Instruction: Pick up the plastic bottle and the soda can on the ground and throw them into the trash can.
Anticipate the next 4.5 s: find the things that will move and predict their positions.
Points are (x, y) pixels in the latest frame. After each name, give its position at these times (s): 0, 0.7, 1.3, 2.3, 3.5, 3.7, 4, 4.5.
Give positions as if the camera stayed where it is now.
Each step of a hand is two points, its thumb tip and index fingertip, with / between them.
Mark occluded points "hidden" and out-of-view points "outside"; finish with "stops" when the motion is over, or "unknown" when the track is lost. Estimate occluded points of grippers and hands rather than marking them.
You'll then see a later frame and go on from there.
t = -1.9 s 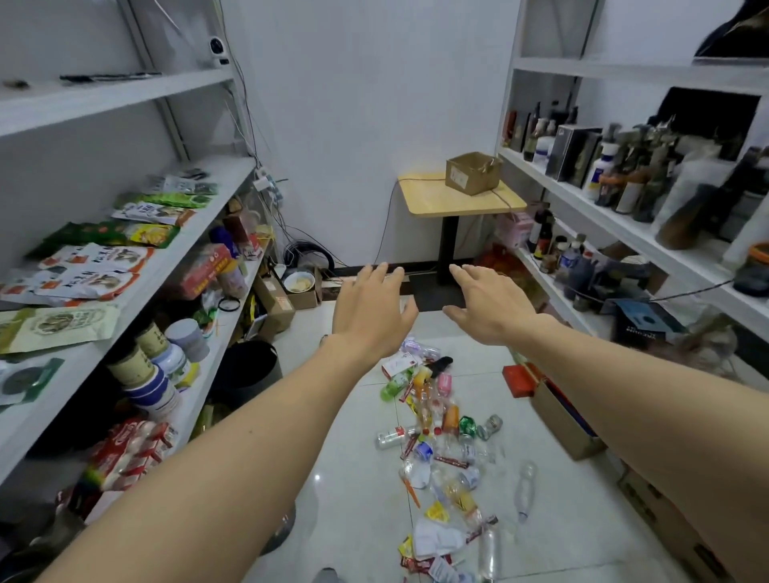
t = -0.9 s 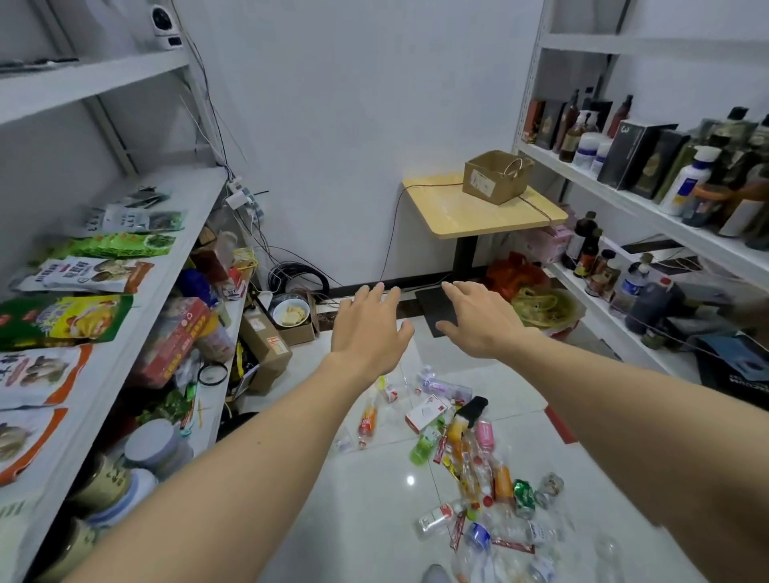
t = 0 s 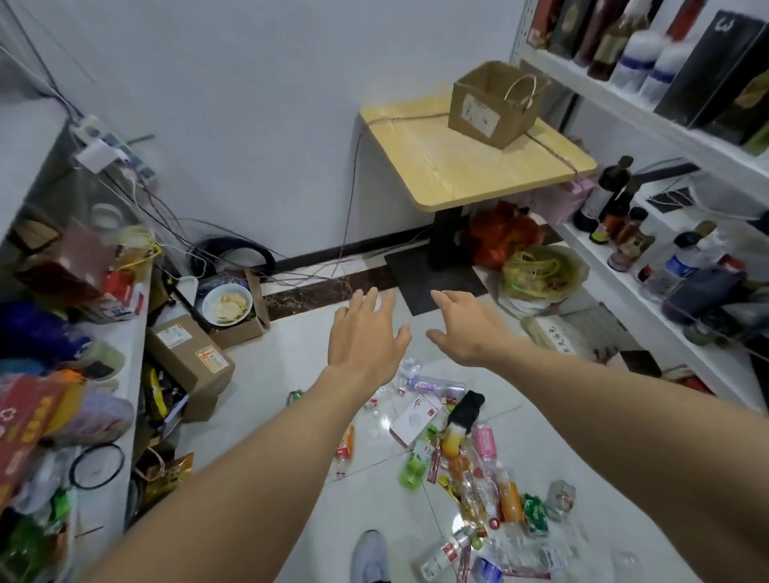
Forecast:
clear Ganten water bottle with purple label: (437, 387) (437, 387) (437, 387) (412, 377) (369, 396) (335, 415) (290, 450) (237, 512)
clear unlabeled plastic bottle: hidden hidden (352, 411) (352, 411) (325, 396) (286, 415) (231, 452) (170, 526)
left hand: (405, 317)/(389, 281) (391, 388)/(383, 368) (390, 391)/(385, 374) (381, 397)/(377, 377) (328, 413)/(317, 393) (294, 436)/(280, 419) (240, 478)/(221, 460) (186, 553)/(157, 539)
right hand: (427, 327)/(434, 285) (416, 388)/(419, 368) (420, 390)/(422, 371) (407, 383)/(410, 367) (356, 393)/(361, 374) (320, 411)/(324, 390) (270, 442)/(274, 422) (213, 502)/(219, 482)

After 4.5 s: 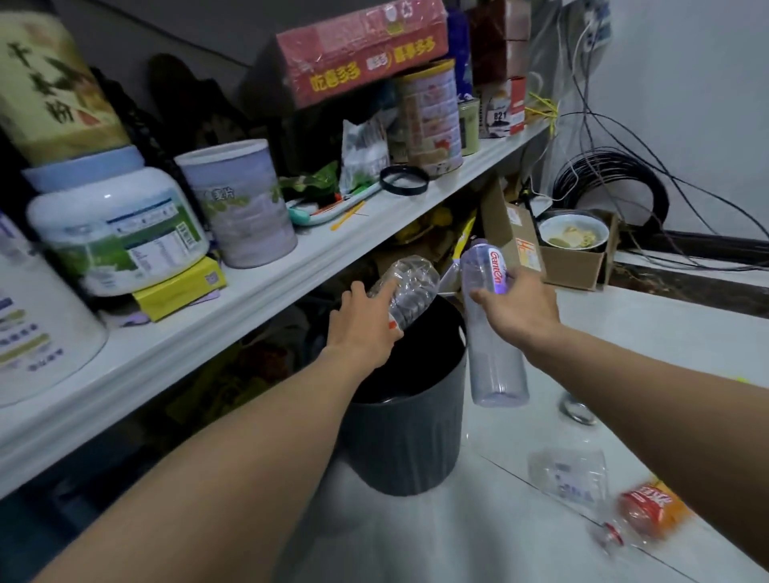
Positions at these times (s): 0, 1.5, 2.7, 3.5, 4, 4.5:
clear Ganten water bottle with purple label: (493, 327) (373, 388) hidden hidden hidden hidden
plastic bottle with red and orange label: (649, 510) (649, 510) (649, 510) (658, 500) (660, 471) (658, 457)
clear plastic cup with blue print: (568, 476) (568, 476) (568, 476) (568, 476) (568, 476) (580, 463)
left hand: (400, 325)/(393, 272) (398, 318)/(387, 283) (609, 462)/(602, 417) (593, 478)/(591, 432) (584, 490)/(583, 434) (582, 473)/(573, 422)
right hand: (474, 286)/(494, 281) (445, 307)/(461, 293) (661, 465)/(683, 450) (631, 483)/(701, 482) (647, 461)/(685, 447) (645, 449)/(685, 433)

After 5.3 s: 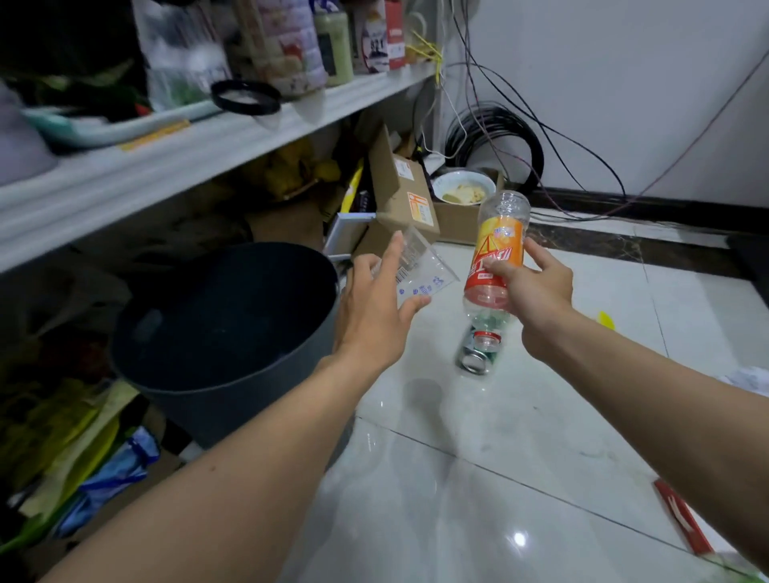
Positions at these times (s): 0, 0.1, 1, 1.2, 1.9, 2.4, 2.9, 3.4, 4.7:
plastic bottle with red and orange label: (496, 258) (477, 254) (306, 249) (280, 279) (255, 368) stops
clear plastic cup with blue print: (416, 267) (395, 257) hidden hidden hidden hidden hidden hidden hidden
green drink can: (481, 349) (481, 349) (481, 349) (481, 349) (481, 349) (481, 349) (481, 349) (481, 349) (571, 325)
left hand: (423, 287)/(390, 224) (401, 278)/(366, 212) (240, 290)/(211, 250) (221, 294)/(190, 257) (386, 288)/(367, 246) (532, 291)/(511, 253) (534, 324)/(520, 288) (521, 341)/(514, 310) (565, 350)/(553, 317)
right hand: (485, 257)/(524, 235) (466, 249)/(505, 225) (286, 233)/(326, 214) (268, 250)/(306, 235) (426, 290)/(439, 249) (592, 349)/(605, 319) (573, 370)/(590, 341) (599, 390)/(617, 359) (664, 401)/(687, 377)

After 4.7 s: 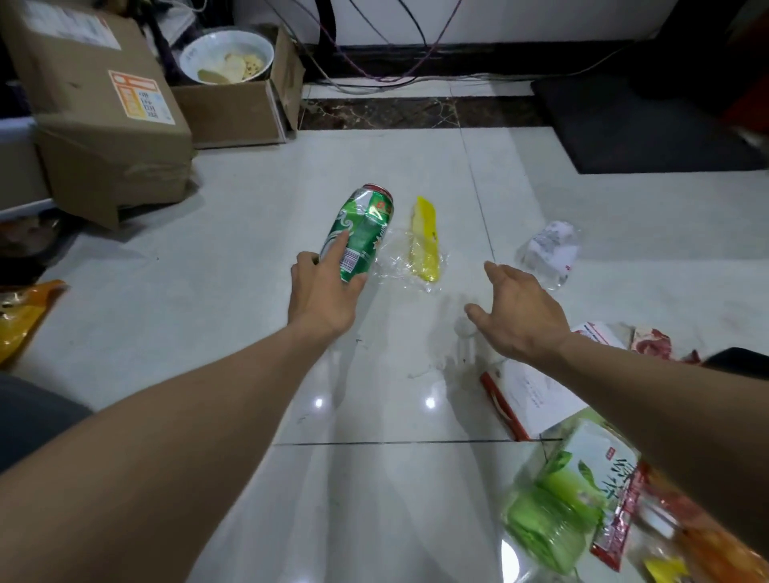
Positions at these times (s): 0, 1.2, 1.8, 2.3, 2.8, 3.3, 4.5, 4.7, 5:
green drink can: (357, 233) (434, 247) (399, 211) outside hidden hidden hidden hidden hidden
small clear bottle with white paper inside: (548, 255) (543, 255) (476, 209) (212, 21) outside outside outside stops
left hand: (361, 268)/(340, 226) (440, 283)/(422, 241) (409, 255)/(381, 205) (109, 104)/outside unknown
right hand: (469, 297)/(491, 259) (520, 284)/(546, 276) (478, 260)/(494, 244) (221, 132)/(268, 110) outside outside (152, 257)/(162, 156) (330, 268)/(346, 171) (550, 335)/(584, 253)

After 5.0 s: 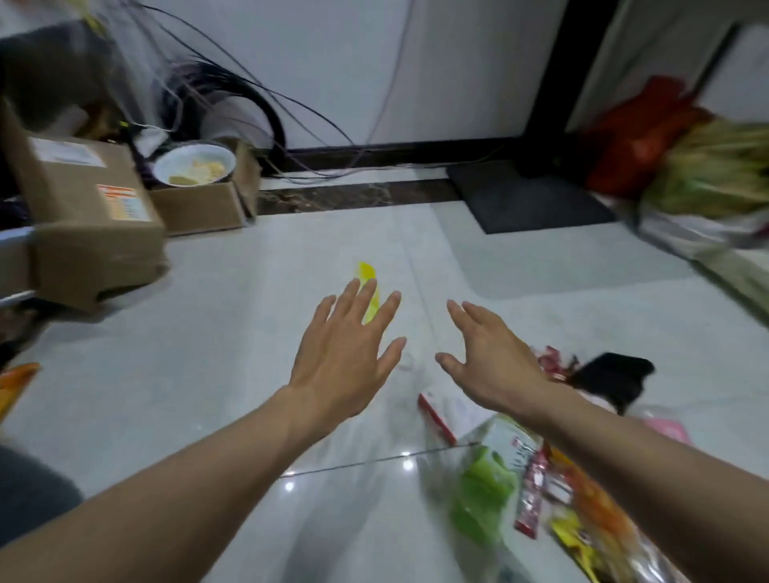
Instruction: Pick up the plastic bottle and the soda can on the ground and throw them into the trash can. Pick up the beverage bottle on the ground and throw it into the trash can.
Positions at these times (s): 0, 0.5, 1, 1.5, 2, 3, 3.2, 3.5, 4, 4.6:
green tea bottle: (495, 474) (495, 474) (506, 458) (504, 429) (472, 395) (370, 292) (277, 242) (51, 173) outside outside
small bottle with yellow gradient label: hidden (581, 427) (581, 427) (580, 430) (560, 425) (447, 312) (357, 279) (165, 211) outside outside
left hand: (401, 334)/(395, 289) (520, 420)/(515, 369) (526, 491)/(521, 417) (516, 459)/(512, 392) (487, 426)/(477, 365) (384, 327)/(363, 264) (295, 278)/(262, 209) (92, 213)/outside outside outside
right hand: (437, 346)/(453, 289) (560, 419)/(584, 371) (602, 440)/(635, 393) (582, 423)/(616, 389) (537, 421)/(570, 394) (439, 307)/(475, 264) (348, 277)/(386, 226) (161, 210)/(201, 151) outside outside

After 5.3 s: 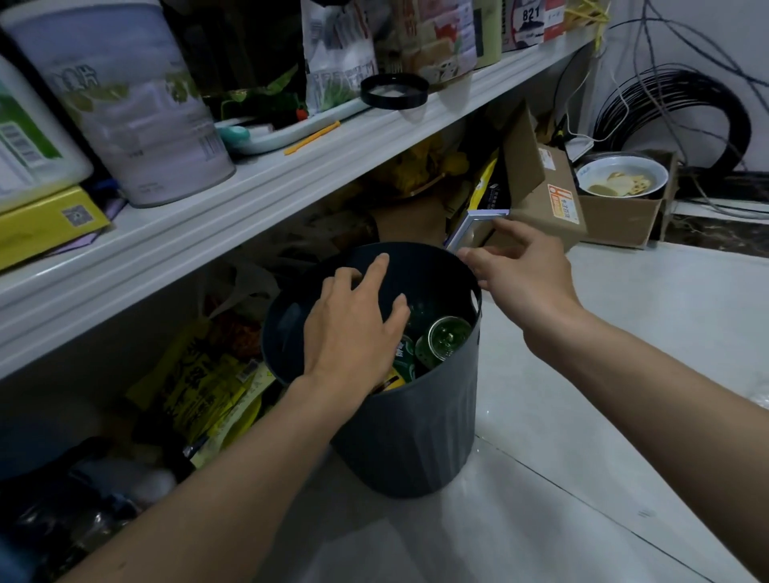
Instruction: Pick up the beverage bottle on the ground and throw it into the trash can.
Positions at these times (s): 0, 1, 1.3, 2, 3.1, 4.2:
left hand: (399, 285)/(378, 240) outside outside outside outside unknown
right hand: (459, 247)/(491, 217) outside outside unknown

